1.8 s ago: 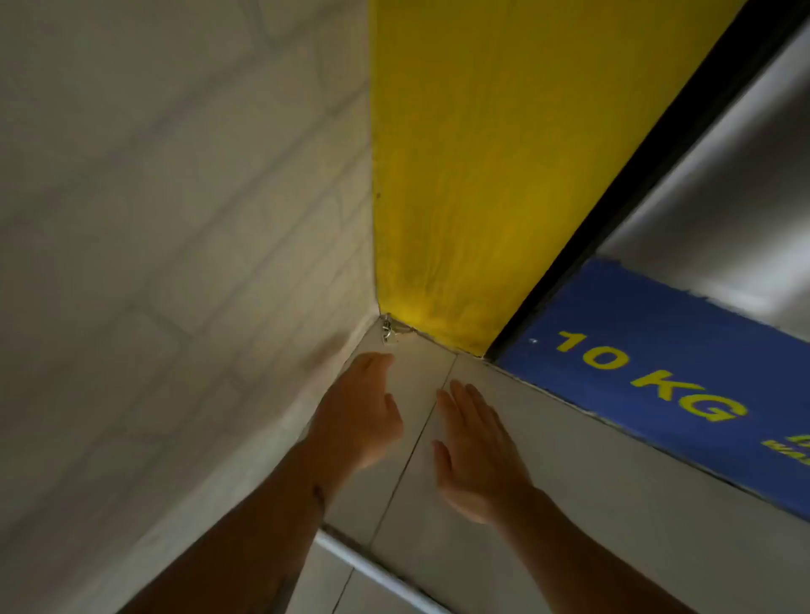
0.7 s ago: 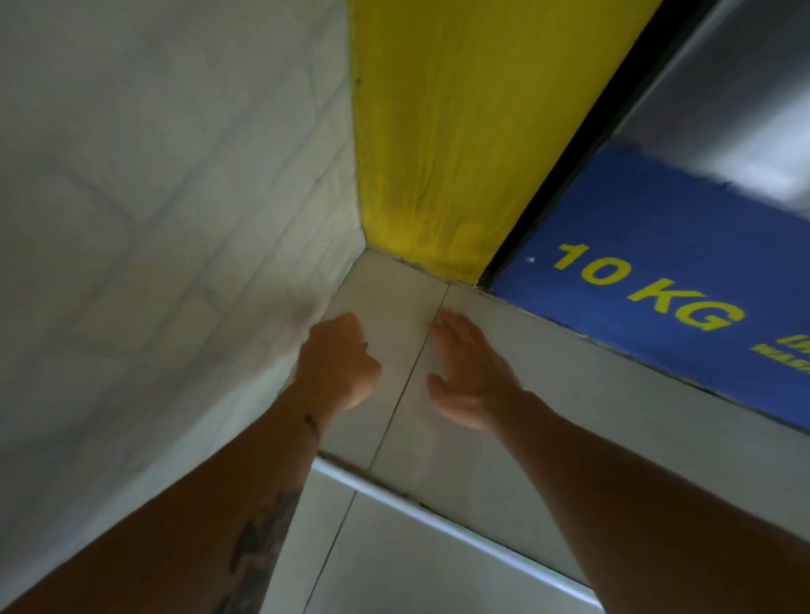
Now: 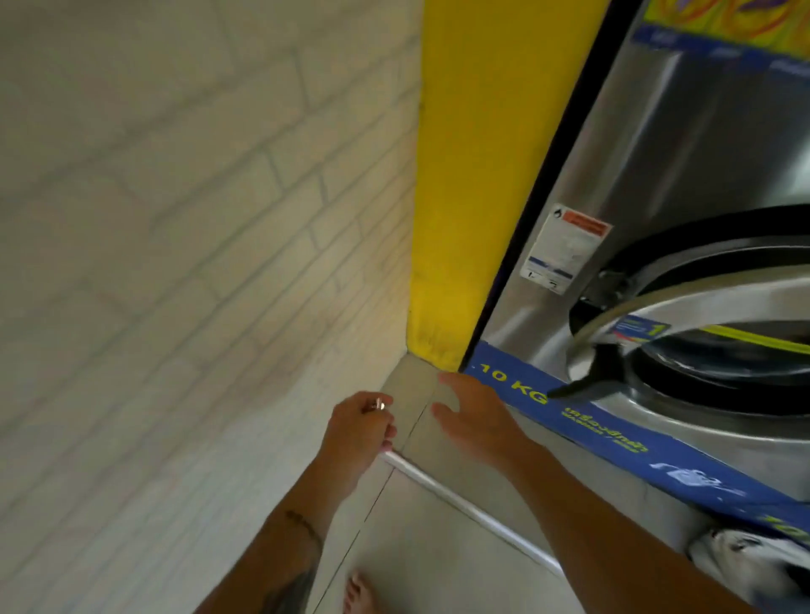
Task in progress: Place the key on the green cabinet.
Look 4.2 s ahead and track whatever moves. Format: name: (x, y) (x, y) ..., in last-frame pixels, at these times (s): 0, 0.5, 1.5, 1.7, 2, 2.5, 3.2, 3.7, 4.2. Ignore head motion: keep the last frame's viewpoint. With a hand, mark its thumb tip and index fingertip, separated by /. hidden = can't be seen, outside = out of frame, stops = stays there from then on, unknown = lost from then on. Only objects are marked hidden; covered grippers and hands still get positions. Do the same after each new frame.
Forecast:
small metal key with ring: (378, 405) outside hidden hidden hidden hidden hidden hidden hidden
left hand: (381, 424)/(396, 408) outside unknown
right hand: (433, 403)/(439, 372) (466, 564)/(446, 470) unknown

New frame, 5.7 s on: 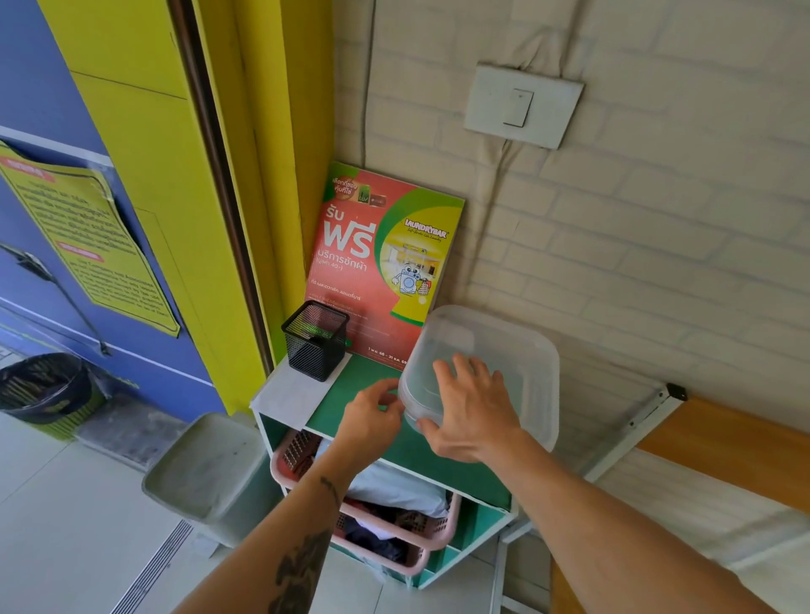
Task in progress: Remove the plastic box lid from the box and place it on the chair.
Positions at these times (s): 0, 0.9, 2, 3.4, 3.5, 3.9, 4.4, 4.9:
clear plastic box lid: (482, 375) (482, 374) (482, 367) (647, 440) (688, 478) (731, 594) outside outside
left hand: (399, 403)/(408, 386) (403, 405)/(409, 385) (408, 360)/(413, 339) (617, 447)/(599, 391) (658, 481)/(635, 422) (702, 579)/(681, 530) outside/(619, 577) (621, 611)/(608, 582)
right hand: (423, 421)/(441, 372) (421, 414)/(437, 361) (505, 371)/(527, 339) (698, 471)/(727, 444) (738, 507)/(764, 479) outside/(775, 594) outside outside

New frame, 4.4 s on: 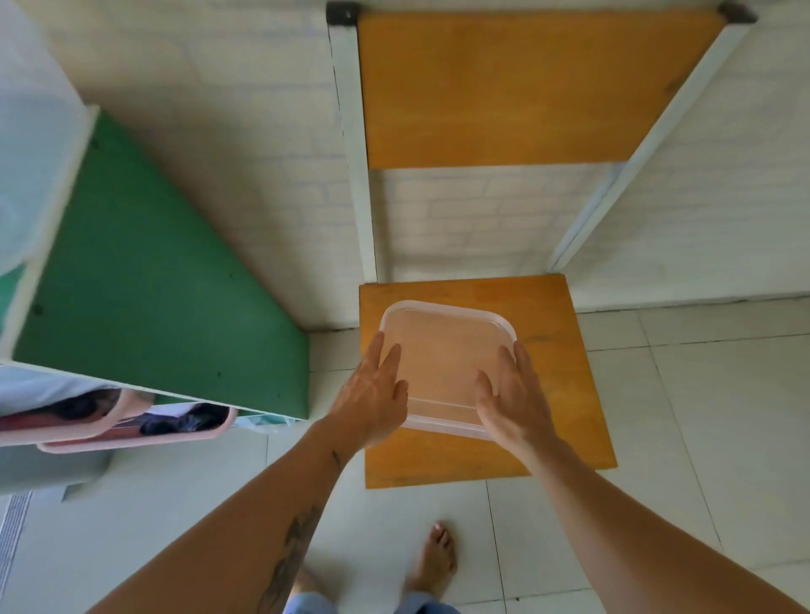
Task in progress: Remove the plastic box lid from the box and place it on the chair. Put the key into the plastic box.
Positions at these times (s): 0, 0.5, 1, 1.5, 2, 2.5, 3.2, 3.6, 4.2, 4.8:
clear plastic box lid: (447, 367) (448, 370) (429, 361) stops
left hand: (408, 377)/(401, 339) (409, 372)/(403, 347) (302, 305)/(345, 278) outside outside outside outside outside outside outside
right hand: (476, 369)/(499, 347) (471, 378)/(485, 359) (431, 315)/(452, 259) outside/(81, 7) outside outside outside outside outside outside

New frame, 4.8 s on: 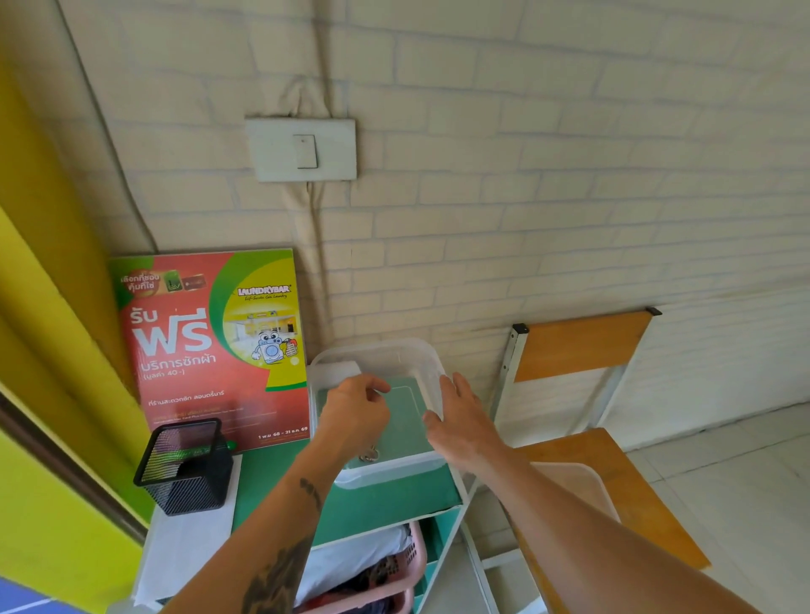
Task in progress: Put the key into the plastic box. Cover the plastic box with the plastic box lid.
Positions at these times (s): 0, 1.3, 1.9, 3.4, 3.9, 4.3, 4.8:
clear plastic box lid: (572, 496) (586, 501) (578, 506) (436, 356) (383, 393) stops
left hand: (373, 397)/(393, 388) (573, 512)/(551, 491) (562, 520)/(543, 497) (390, 372)/(374, 334) (349, 415)/(330, 380) (347, 428)/(327, 389) (364, 395)/(353, 357)
right hand: (430, 407)/(446, 370) (612, 519)/(610, 500) (604, 520)/(602, 508) (482, 359)/(483, 336) (430, 384)/(432, 361) (424, 391)/(428, 364) (406, 377)/(412, 344)

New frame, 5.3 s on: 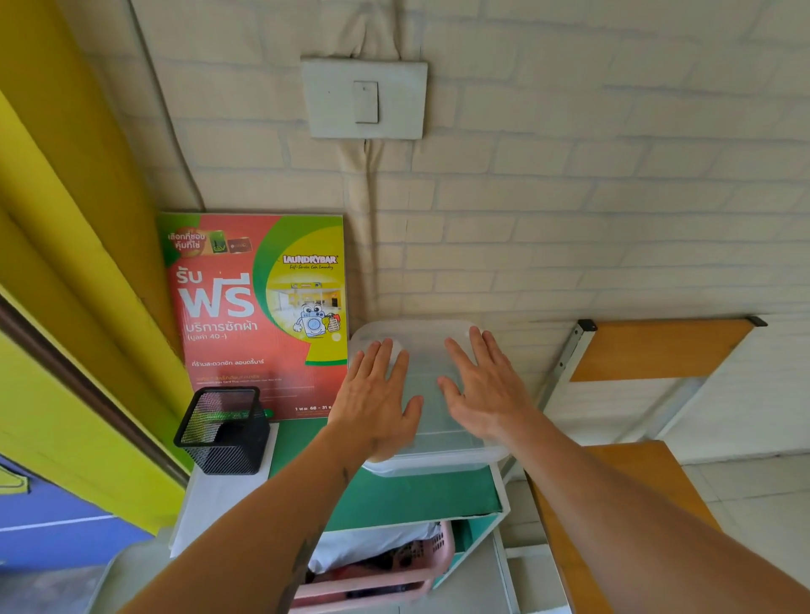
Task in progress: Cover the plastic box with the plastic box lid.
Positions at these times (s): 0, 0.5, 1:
left hand: (421, 393)/(404, 345) (421, 393)/(403, 346) (401, 374)/(389, 336)
right hand: (441, 374)/(453, 333) (441, 374)/(453, 333) (451, 358)/(465, 318)

